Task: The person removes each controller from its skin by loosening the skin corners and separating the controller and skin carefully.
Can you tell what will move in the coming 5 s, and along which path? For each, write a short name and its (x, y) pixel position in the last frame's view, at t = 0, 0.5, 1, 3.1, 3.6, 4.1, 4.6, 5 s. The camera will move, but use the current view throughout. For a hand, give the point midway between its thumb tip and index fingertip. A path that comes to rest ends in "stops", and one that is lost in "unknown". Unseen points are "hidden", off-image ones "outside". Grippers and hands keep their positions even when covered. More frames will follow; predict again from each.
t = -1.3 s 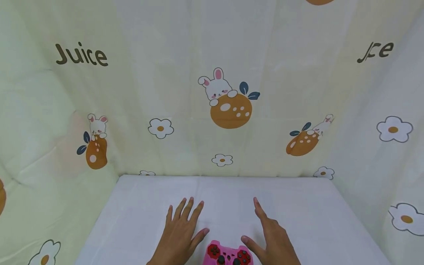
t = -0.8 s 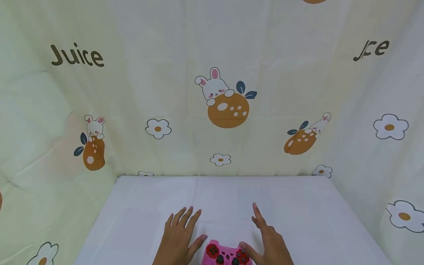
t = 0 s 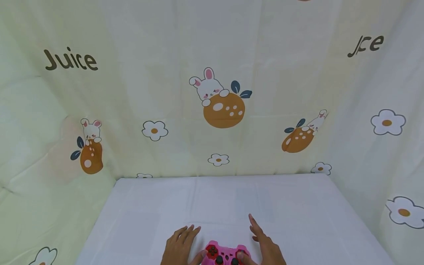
pink silicone controller skin: (227, 254) (227, 254) (227, 254) (224, 255) (224, 257) (223, 260) stops
left hand: (210, 235) (213, 244) (216, 248) (214, 250) (213, 250) (215, 247) stops
right hand: (248, 227) (248, 236) (246, 245) (249, 247) (244, 245) stops

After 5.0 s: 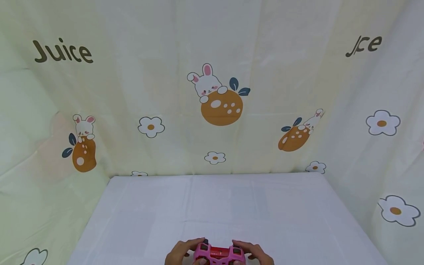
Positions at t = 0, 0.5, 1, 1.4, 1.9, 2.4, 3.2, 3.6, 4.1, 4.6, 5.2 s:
red game controller: (219, 254) (219, 257) (219, 259) (217, 258) (217, 260) stops
pink silicone controller skin: (219, 261) (219, 264) (229, 259) (229, 258) (228, 256) (227, 255) (227, 253) (222, 251) (219, 251) (219, 251) (229, 254)
left hand: (213, 245) (213, 243) (214, 244) (213, 249) (213, 255) (212, 257) (223, 259) stops
right hand: (238, 244) (238, 244) (238, 246) (236, 248) (238, 253) (240, 256) (239, 259) (232, 253) (228, 254) (230, 255) (233, 256)

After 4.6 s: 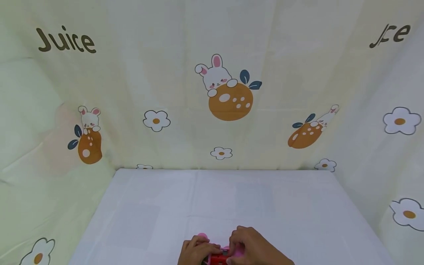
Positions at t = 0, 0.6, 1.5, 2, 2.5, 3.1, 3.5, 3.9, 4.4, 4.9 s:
pink silicone controller skin: (225, 249) (235, 252) (234, 256) (242, 258) (247, 258) (241, 252) (241, 251) (227, 250) (226, 251) (222, 252)
left hand: (230, 254) (231, 255) (232, 255) (232, 254) (231, 255) (232, 251) (233, 252) (232, 253) (227, 253) (218, 256)
right hand: (235, 254) (238, 255) (239, 256) (245, 263) (250, 264) (253, 259) (253, 256) (240, 254) (238, 250) (236, 252)

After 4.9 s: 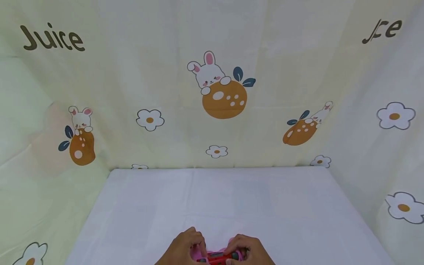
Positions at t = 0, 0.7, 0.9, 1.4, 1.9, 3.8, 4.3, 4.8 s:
red game controller: (218, 258) (217, 260) (214, 262) (207, 261) (208, 261) (205, 260) (207, 247) (209, 248)
pink silicone controller skin: (219, 251) (218, 252) (216, 253) (209, 254) (210, 254) (204, 252) (208, 255) (209, 251)
left hand: (214, 255) (213, 256) (209, 259) (197, 261) (206, 264) (198, 255) (199, 246) (198, 236)
right hand: (232, 250) (229, 253) (227, 254) (222, 254) (222, 253) (219, 249) (226, 238) (229, 234)

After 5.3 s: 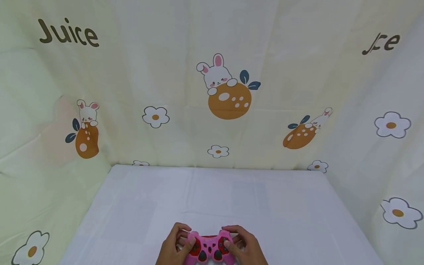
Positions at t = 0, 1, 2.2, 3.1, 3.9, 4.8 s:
right hand: (230, 230) (231, 230) (235, 235) (237, 239) stops

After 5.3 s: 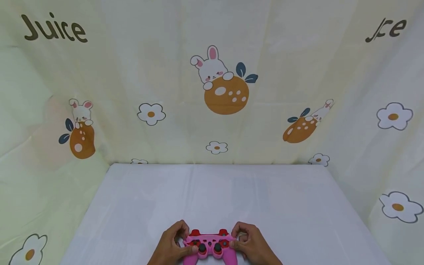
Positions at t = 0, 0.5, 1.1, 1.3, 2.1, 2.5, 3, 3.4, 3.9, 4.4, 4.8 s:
left hand: (201, 236) (198, 237) (200, 236) (200, 237) (199, 240) (199, 239) (200, 242) (205, 239) (213, 241) (220, 239) (220, 240)
right hand: (237, 236) (236, 235) (237, 238) (238, 238) (237, 237) (237, 239) (238, 242) (232, 242) (228, 243) (228, 243) (227, 237)

